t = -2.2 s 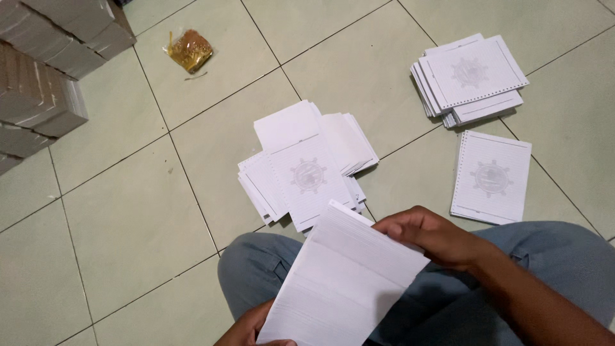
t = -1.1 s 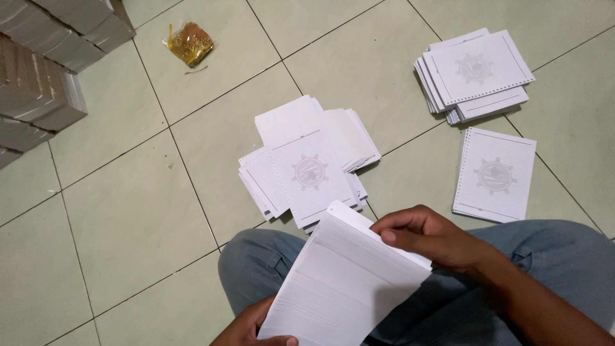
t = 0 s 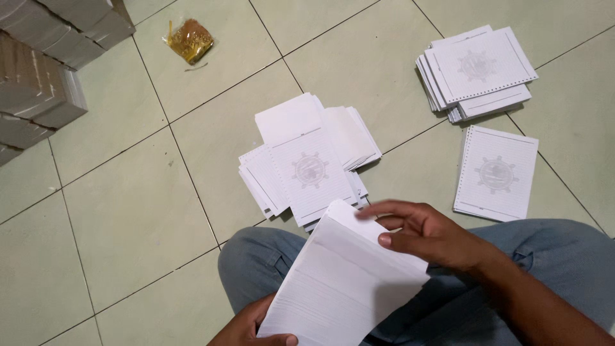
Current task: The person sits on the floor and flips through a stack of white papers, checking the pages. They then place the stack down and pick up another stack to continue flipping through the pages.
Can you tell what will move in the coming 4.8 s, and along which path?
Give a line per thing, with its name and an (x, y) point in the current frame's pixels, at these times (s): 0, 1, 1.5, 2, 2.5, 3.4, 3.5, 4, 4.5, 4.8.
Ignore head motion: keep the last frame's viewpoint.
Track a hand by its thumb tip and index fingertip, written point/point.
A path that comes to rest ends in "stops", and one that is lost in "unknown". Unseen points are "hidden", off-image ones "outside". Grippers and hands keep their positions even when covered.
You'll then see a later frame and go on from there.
right hand: (380, 244)/(355, 224) (382, 245)/(367, 248) (382, 249)/(365, 251) (383, 256)/(364, 252) (383, 262)/(364, 253) (380, 263)/(363, 257) (378, 262)/(362, 257) (373, 261)/(349, 242) (374, 265)/(351, 245) (377, 268)/(362, 263)

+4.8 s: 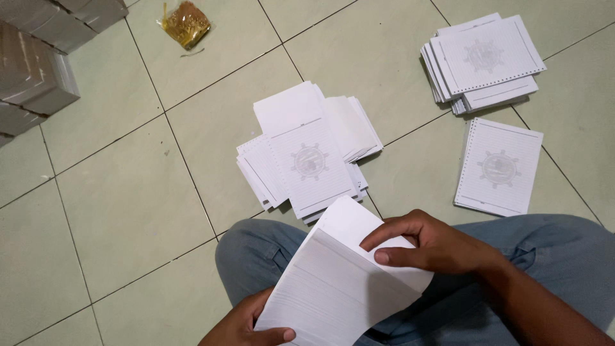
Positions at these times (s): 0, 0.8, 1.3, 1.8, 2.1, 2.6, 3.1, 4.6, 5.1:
thick stack of white printed pages: (339, 279) (339, 279) (339, 279) (339, 280) (339, 280) (338, 280) (338, 282) (339, 272) (348, 265)
left hand: (298, 335)/(309, 296) (299, 331)/(305, 295) (298, 332)/(306, 295) (299, 330)/(304, 295) (300, 330)/(302, 296) (299, 333)/(304, 296) (298, 332)/(304, 294) (295, 299)/(303, 283) (291, 313)/(300, 271)
right hand: (379, 263)/(363, 257) (379, 270)/(362, 261) (377, 271)/(363, 262) (377, 272)/(363, 263) (377, 275)/(358, 267) (377, 281)/(359, 268) (376, 275)/(357, 266) (387, 293)/(362, 263) (390, 279)/(374, 203)

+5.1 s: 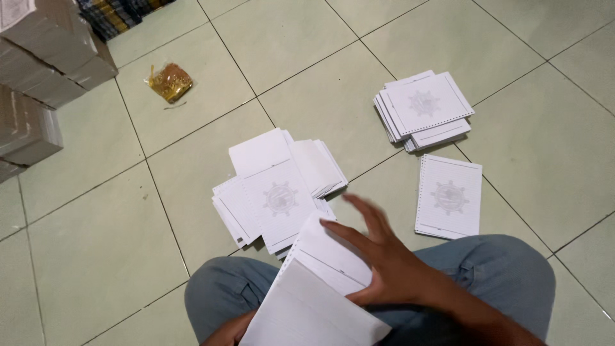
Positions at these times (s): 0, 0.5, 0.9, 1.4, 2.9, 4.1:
thick stack of white printed pages: (312, 293) (306, 305) (300, 321) stops
left hand: outside/(272, 307) outside/(291, 314) outside/(286, 313) stops
right hand: (346, 302)/(324, 230) (344, 296)/(329, 294) (344, 287)/(326, 296) (337, 283)/(323, 260) (339, 294)/(324, 271) (341, 286)/(327, 287)

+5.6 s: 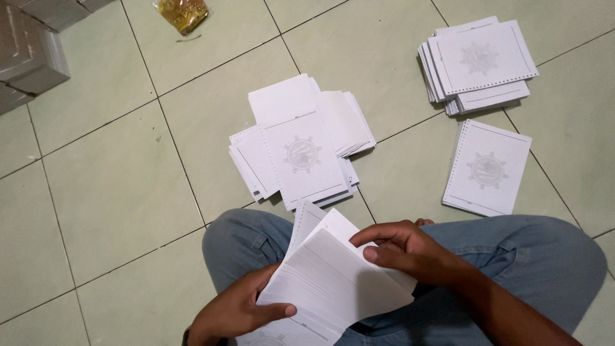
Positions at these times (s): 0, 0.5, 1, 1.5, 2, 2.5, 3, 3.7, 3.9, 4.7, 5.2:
left hand: (298, 312)/(306, 273) (298, 311)/(307, 273) (298, 312)/(307, 273) (298, 312)/(307, 275) (298, 314)/(307, 275) (298, 312)/(306, 275) (299, 314)/(307, 275) (299, 314)/(307, 277) (299, 313)/(308, 277) (286, 323)/(301, 294) (274, 324)/(291, 302)
right hand: (370, 257)/(353, 252) (368, 260)/(352, 257) (368, 266)/(349, 254) (366, 266)/(350, 257) (365, 265)/(349, 258) (363, 271)/(349, 259) (363, 268)/(351, 263) (362, 266)/(350, 266) (362, 271)/(349, 264) (359, 273)/(359, 222) (379, 335)/(418, 241)

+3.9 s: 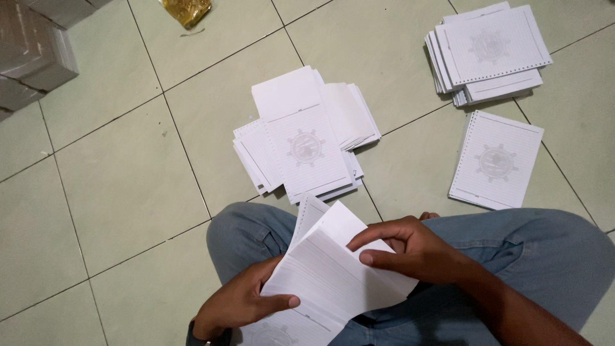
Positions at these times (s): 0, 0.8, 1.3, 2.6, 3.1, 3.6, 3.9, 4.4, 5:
thick stack of white printed pages: (329, 279) (324, 278) (318, 273) (304, 278) (311, 277) (357, 286) (356, 280) stops
left hand: (301, 305)/(311, 269) (288, 315)/(303, 286) (276, 315)/(294, 293) (264, 310)/(290, 286) (274, 307)/(287, 276) (331, 304)/(343, 276) (336, 293)/(349, 265) stops
right hand: (364, 263)/(352, 256) (363, 266)/(362, 215) (381, 328)/(422, 234) (306, 145)/(319, 142) (326, 161)/(329, 168) (406, 243)/(383, 255) (405, 245)/(376, 243) (396, 242)/(370, 195) (395, 236)/(370, 197)

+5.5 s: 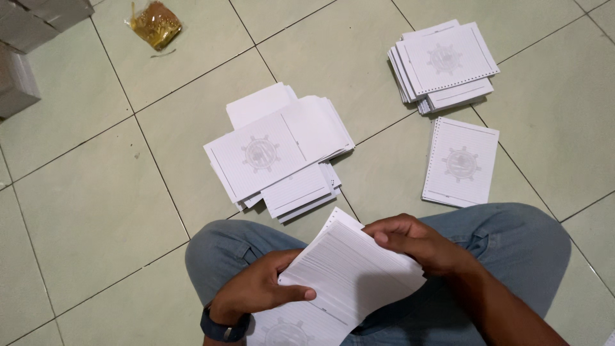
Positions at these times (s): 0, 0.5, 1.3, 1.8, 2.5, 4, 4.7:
right hand: (377, 242)/(355, 245) (379, 248)/(357, 245) (371, 244)/(352, 240) (372, 244)/(357, 245) (373, 249)/(358, 250) (368, 250)/(349, 243) (368, 256)/(355, 254)

